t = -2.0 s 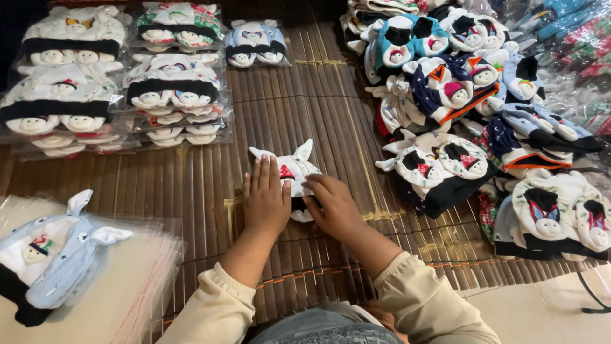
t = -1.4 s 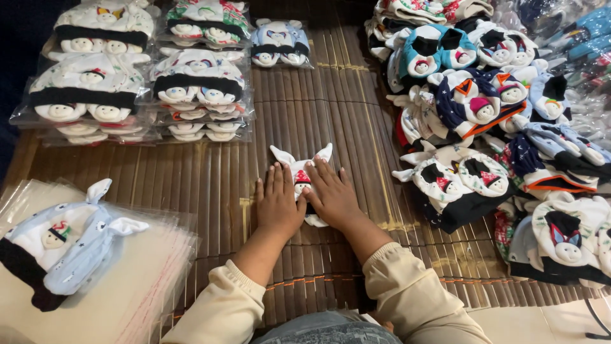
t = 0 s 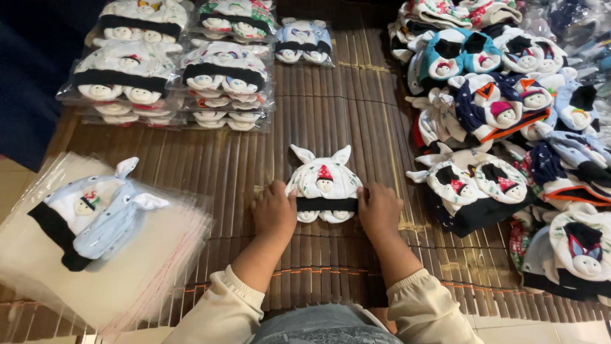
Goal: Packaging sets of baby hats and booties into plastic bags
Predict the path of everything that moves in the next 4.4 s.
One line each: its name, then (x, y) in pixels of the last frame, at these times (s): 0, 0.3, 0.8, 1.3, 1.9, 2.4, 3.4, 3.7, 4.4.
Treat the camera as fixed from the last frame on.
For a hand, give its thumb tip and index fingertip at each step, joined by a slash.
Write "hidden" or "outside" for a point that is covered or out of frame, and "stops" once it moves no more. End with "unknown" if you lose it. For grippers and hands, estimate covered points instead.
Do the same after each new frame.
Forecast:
white bunny-ear baby hat and booties set with black band: (325, 188) (320, 192) (324, 194) (313, 199) (313, 199) (313, 199) (328, 193) (328, 194) (349, 197)
clear plastic bag: hidden hidden hidden hidden (139, 252) (181, 242) (230, 199) (232, 197) (248, 201)
left hand: (294, 193)/(282, 191) (285, 204)/(272, 198) (152, 279)/(137, 255) (146, 255)/(146, 242) (146, 256)/(142, 230) (145, 243)/(127, 222) (272, 204)/(248, 190) (277, 203)/(251, 178) (286, 221)/(282, 190)
right hand: (359, 191)/(365, 190) (356, 192)/(363, 192) (361, 191)/(363, 189) (240, 236)/(240, 213) (176, 231)/(165, 229) (243, 216)/(230, 219) (343, 194)/(368, 193) (342, 195)/(362, 195) (365, 195)/(381, 182)

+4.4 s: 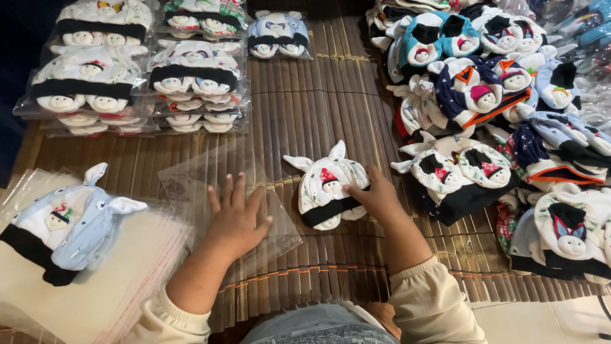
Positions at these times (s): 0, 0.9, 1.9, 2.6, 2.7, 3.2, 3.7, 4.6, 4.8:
white bunny-ear baby hat and booties set with black band: (331, 190) (329, 180) (330, 183) (363, 179) (366, 189) (349, 235) (353, 212) (355, 211) (358, 212)
clear plastic bag: (227, 203) (229, 197) (228, 204) (270, 173) (271, 165) (282, 163) (279, 164) (277, 169) (278, 170)
left hand: (268, 220)/(261, 188) (325, 204)/(334, 196) (262, 259)/(260, 230) (290, 218)/(287, 211) (293, 207)/(292, 203) (299, 200)/(298, 198) (312, 214)/(303, 199) (310, 233)/(306, 194) (298, 223)/(303, 192)
right hand: (347, 188)/(363, 173) (346, 191)/(350, 164) (338, 211)/(340, 190) (372, 203)/(382, 183) (382, 214)/(391, 191) (375, 246)/(370, 221) (370, 225)/(375, 205) (372, 217)/(378, 204) (377, 213)/(381, 204)

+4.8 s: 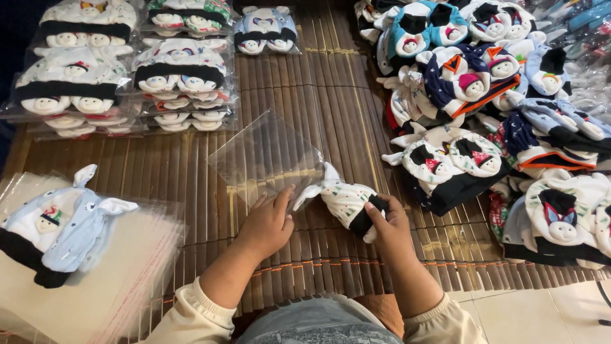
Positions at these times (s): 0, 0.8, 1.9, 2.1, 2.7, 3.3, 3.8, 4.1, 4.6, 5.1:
white bunny-ear baby hat and booties set with black band: (349, 204) (320, 196) (319, 210) (320, 211) (326, 215) (317, 200) (304, 188) (303, 172) (290, 160) (276, 163)
clear plastic bag: (267, 164) (274, 163) (259, 168) (258, 167) (263, 166) (269, 159) (275, 154) (280, 154) (292, 173) (283, 172)
left hand: (289, 217)/(293, 186) (324, 224)/(337, 194) (296, 215)/(298, 171) (307, 206)/(311, 172) (330, 183)/(326, 183) (305, 225)/(303, 178) (303, 212)/(313, 180) (319, 209)/(323, 178) (339, 229)/(347, 201) (326, 226)/(330, 196)
right hand: (368, 205)/(372, 195) (326, 223)/(339, 201) (340, 242)/(334, 212) (338, 248)/(328, 215) (340, 247)/(329, 215) (326, 226)/(329, 205) (320, 215)/(327, 195) (320, 210)/(330, 186) (306, 195)/(311, 169) (295, 192)/(305, 171)

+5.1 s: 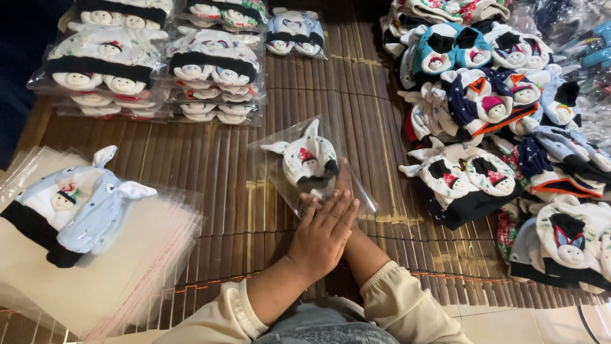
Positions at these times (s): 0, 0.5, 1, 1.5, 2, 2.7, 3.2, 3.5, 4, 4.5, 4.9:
white bunny-ear baby hat and booties set with black band: (310, 162) (315, 172) (305, 158) (303, 156) (301, 156) (297, 152) (314, 161) (310, 164) stops
clear plastic bag: (314, 172) (316, 175) (311, 171) (310, 171) (310, 175) (305, 173) (318, 190) stops
left hand: (351, 229)/(359, 200) (349, 229)/(361, 203) (349, 234)/(363, 211) (345, 232)/(359, 207) (277, 193)/(267, 168) (269, 182)/(253, 163) (289, 167)/(285, 145) (315, 175)/(311, 139) (319, 177)/(311, 141) (320, 176)/(316, 140) (276, 174)/(268, 152)
right hand: (317, 193)/(332, 173) (317, 217)/(314, 191) (304, 196)/(303, 169) (300, 196)/(295, 171) (360, 252)/(347, 229) (346, 165)/(347, 166) (349, 166)/(358, 151) (317, 161)/(317, 136) (315, 166)/(313, 139) (315, 166)/(315, 140) (354, 175)/(361, 168)

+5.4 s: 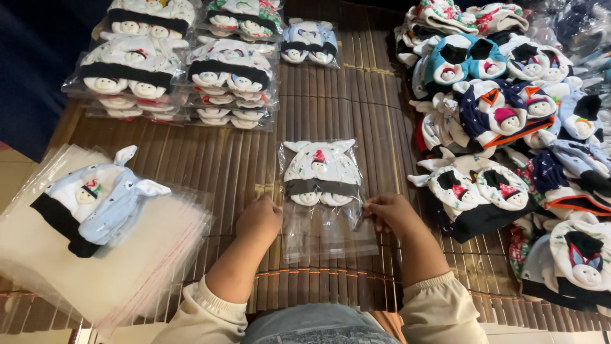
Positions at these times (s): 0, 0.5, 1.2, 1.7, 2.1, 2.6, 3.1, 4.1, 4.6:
clear plastic bag: (326, 200) (324, 199) (320, 206) (318, 206) (320, 196) (332, 175) (331, 176) (331, 181) (331, 181)
left hand: (277, 209)/(273, 213) (284, 208)/(278, 207) (276, 214)/(278, 210) (276, 214)/(274, 203) (275, 205)/(272, 187) (282, 187)/(283, 173) (284, 203)/(292, 193) (287, 203)/(285, 192) (286, 195)/(285, 184)
right hand: (367, 206)/(367, 205) (365, 207)/(365, 208) (366, 214)/(364, 215) (361, 216)/(362, 214) (367, 207)/(366, 204) (385, 195)/(386, 190) (373, 213)/(372, 205) (373, 206)/(376, 208) (375, 202)/(377, 205)

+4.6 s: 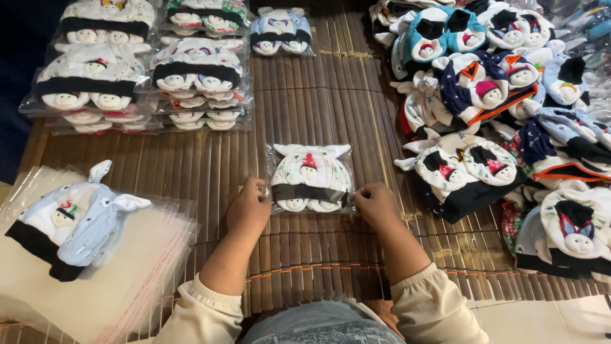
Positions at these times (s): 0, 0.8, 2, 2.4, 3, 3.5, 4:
left hand: (265, 198)/(263, 187) (267, 171)/(266, 176) (315, 180)/(314, 154) (314, 179)/(313, 155) (312, 178)/(311, 153) (311, 178)/(310, 152) (297, 165)/(290, 142)
right hand: (356, 196)/(359, 199) (355, 176)/(359, 178) (320, 177)/(321, 158) (319, 178)/(320, 158) (319, 177)/(319, 157) (318, 176)/(320, 157) (342, 163)/(335, 149)

